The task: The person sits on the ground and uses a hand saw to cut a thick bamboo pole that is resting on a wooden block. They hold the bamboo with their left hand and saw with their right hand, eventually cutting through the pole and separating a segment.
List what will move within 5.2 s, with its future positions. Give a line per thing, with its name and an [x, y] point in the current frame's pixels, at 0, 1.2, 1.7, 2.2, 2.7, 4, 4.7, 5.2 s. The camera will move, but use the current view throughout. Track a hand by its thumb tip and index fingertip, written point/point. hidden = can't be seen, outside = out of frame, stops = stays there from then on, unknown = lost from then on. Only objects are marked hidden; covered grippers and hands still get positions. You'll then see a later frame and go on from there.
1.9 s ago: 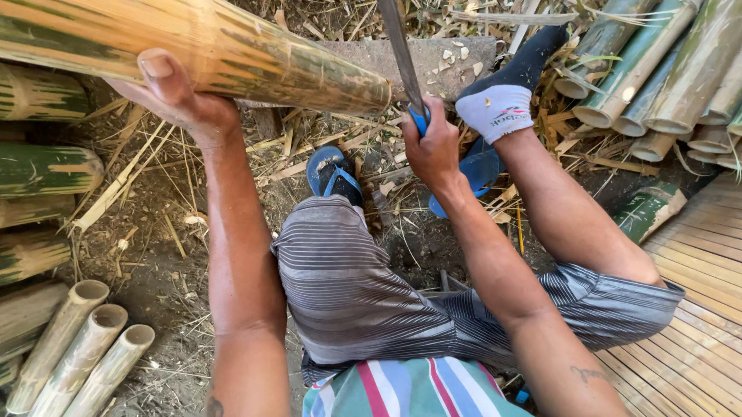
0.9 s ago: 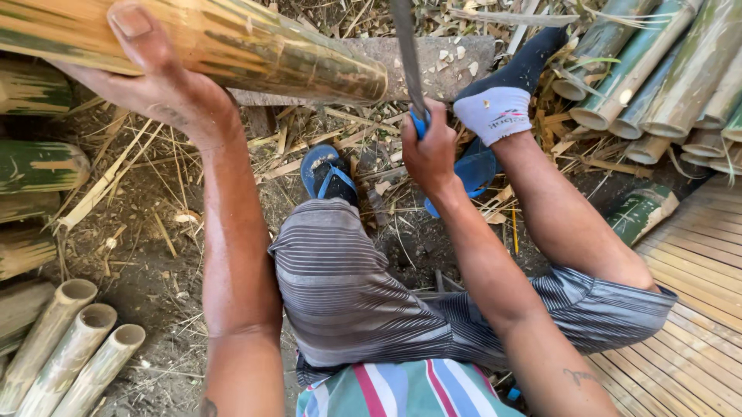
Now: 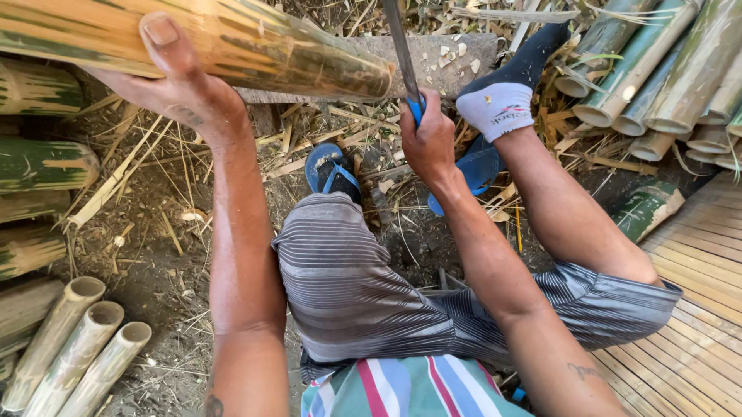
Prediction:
machete with blue handle: [403, 58] [389, 61] [403, 66] [399, 65] [398, 65] [393, 70] [408, 62] [381, 65]
shaved bamboo tube with green streaks: [209, 42] [207, 44] [212, 48] [213, 49] [209, 49] [200, 54] [210, 55] [214, 53]
left hand: [166, 36]/[71, 39] [161, 61]/[87, 43] [167, 56]/[73, 54] [185, 45]/[79, 44] [173, 54]/[79, 48] [143, 48]/[47, 76] [158, 37]/[53, 56] [190, 45]/[72, 51]
right hand: [406, 107]/[416, 99] [406, 116]/[412, 115] [409, 126]/[417, 123] [406, 118]/[416, 113] [406, 118]/[412, 118] [404, 130]/[412, 130] [411, 117]/[423, 111] [397, 122]/[409, 115]

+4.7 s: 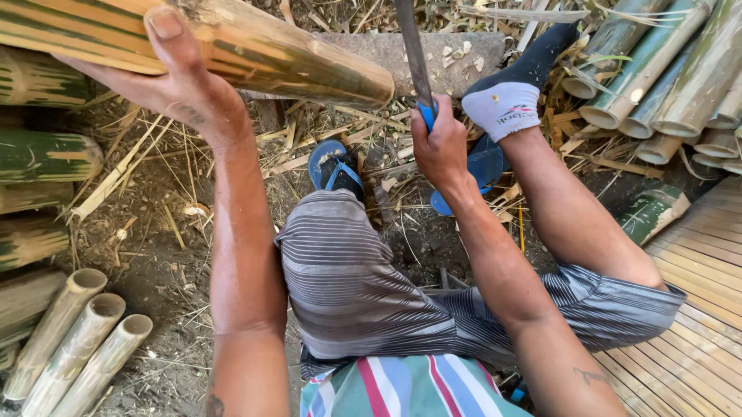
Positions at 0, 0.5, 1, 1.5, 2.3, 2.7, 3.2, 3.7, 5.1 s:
machete with blue handle: [415, 56] [387, 58] [404, 63] [396, 52] [388, 54] [376, 61] [299, 94] [313, 133] [418, 61]
shaved bamboo tube with green streaks: [215, 44] [217, 42] [208, 44] [204, 44] [85, 88] outside outside outside [148, 411]
left hand: [163, 24]/[55, 41] [195, 32]/[75, 36] [180, 44]/[74, 54] [181, 41]/[74, 62] [255, 82]/[195, 77] [175, 142]/[152, 130] [205, 253]/[198, 257] [158, 305]/[173, 311] [269, 123]/[250, 108]
right hand: [417, 112]/[428, 105] [402, 117]/[414, 110] [409, 126]/[416, 127] [403, 112]/[414, 105] [402, 130]/[412, 129] [399, 127]/[403, 125] [353, 123]/[356, 122] [345, 121]/[346, 122] [417, 124]/[421, 128]

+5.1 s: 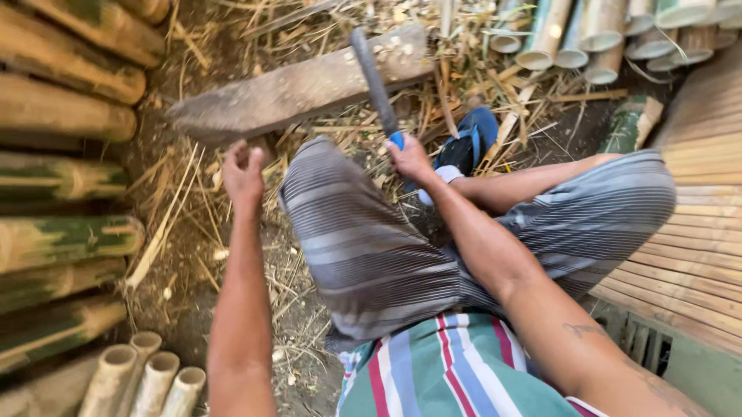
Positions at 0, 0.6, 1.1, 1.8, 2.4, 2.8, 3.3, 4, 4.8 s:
machete with blue handle: [378, 93] [396, 69] [405, 54] [448, 102] [418, 22] outside outside [408, 11] [408, 11]
olive-green bamboo tube: [512, 14] [512, 14] outside outside outside [393, 4] outside [380, 15] [372, 27]
left hand: [260, 152]/[247, 143] [506, 68]/[503, 58] [569, 43]/[560, 44] outside outside outside outside outside [384, 19]/outside
right hand: [387, 143]/[391, 147] [393, 133]/[398, 132] [403, 134]/[407, 130] [425, 138]/[428, 148] [426, 107]/[432, 98] [451, 90]/[470, 62] [451, 68]/[466, 51] [431, 111]/[440, 101] [430, 103]/[443, 84]

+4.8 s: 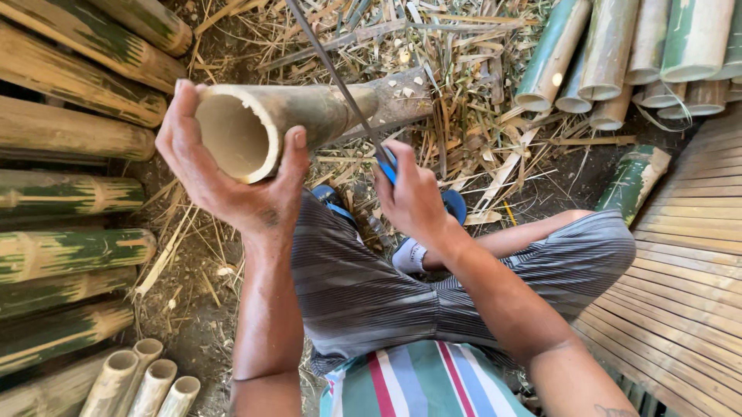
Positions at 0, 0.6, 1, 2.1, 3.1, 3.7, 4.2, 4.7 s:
machete with blue handle: [342, 87] [340, 83] [325, 90] [285, 128] [351, 127] [360, 124] [288, 111] [390, 125]
olive-green bamboo tube: [299, 118] [310, 117] [310, 123] [295, 127] [299, 132] [287, 131] [269, 120] [254, 125]
left hand: [294, 125]/[183, 98] [304, 145]/[215, 88] [292, 163]/[210, 98] [277, 152]/[198, 84] [269, 157]/[197, 109] [252, 136]/[167, 105] [236, 123]/[153, 96] [207, 133]/[100, 110]
right hand: [380, 166]/[389, 146] [390, 164]/[401, 145] [396, 176]/[404, 159] [378, 221]/[373, 218] [371, 187]/[371, 204] [390, 187]/[384, 191] [366, 200]/[369, 205] [399, 175]/[407, 183]

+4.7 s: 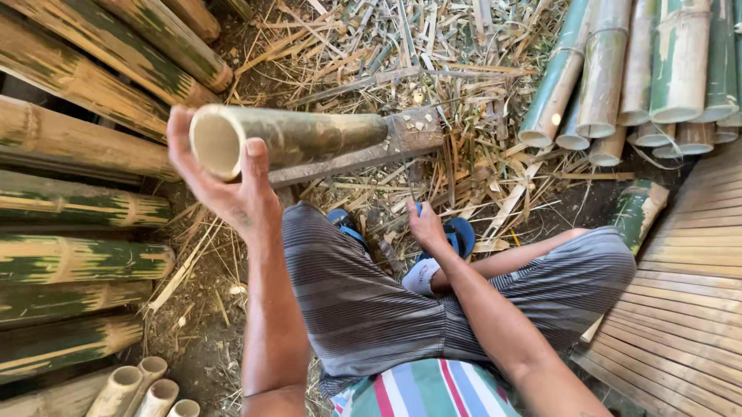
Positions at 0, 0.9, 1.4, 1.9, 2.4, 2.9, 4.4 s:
machete with blue handle: [405, 156] [360, 161] [323, 140] [387, 160] [393, 151] [389, 149] [393, 154]
olive-green bamboo tube: [296, 138] [316, 140] [326, 138] [318, 147] [306, 142] [330, 144] [298, 139]
left hand: [259, 141]/[177, 119] [302, 159]/[244, 129] [317, 144]/[259, 131] [303, 150]/[242, 143] [275, 149]/[179, 135] [327, 157]/[253, 125] [266, 150]/[184, 143]
right hand: [412, 202]/[418, 211] [396, 219]/[394, 222] [392, 228]/[384, 235] [398, 200]/[397, 208] [414, 201]/[412, 219] [405, 201]/[400, 221] [409, 204]/[409, 219]

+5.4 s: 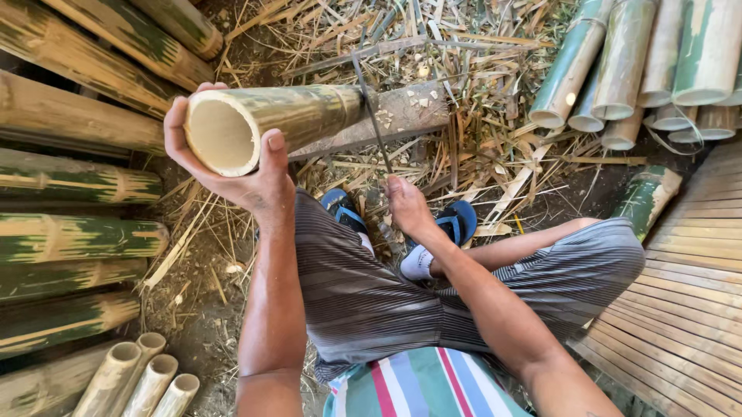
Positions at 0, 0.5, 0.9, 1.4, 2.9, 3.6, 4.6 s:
machete with blue handle: [374, 122] [402, 131] [288, 118] [391, 123] [315, 110] [386, 122] [385, 113]
olive-green bamboo tube: [286, 118] [278, 118] [292, 114] [286, 112] [313, 111] [283, 108] [290, 108]
left hand: [275, 133]/[177, 108] [214, 148]/[136, 130] [277, 146]/[179, 107] [252, 132]/[171, 99] [314, 138]/[226, 90] [245, 142]/[149, 107] [275, 142]/[194, 85]
right hand: [384, 177]/[378, 192] [412, 173]/[412, 190] [376, 208]/[374, 207] [398, 174]/[399, 182] [385, 204]/[380, 211] [402, 179]/[403, 192] [403, 167]/[402, 186]

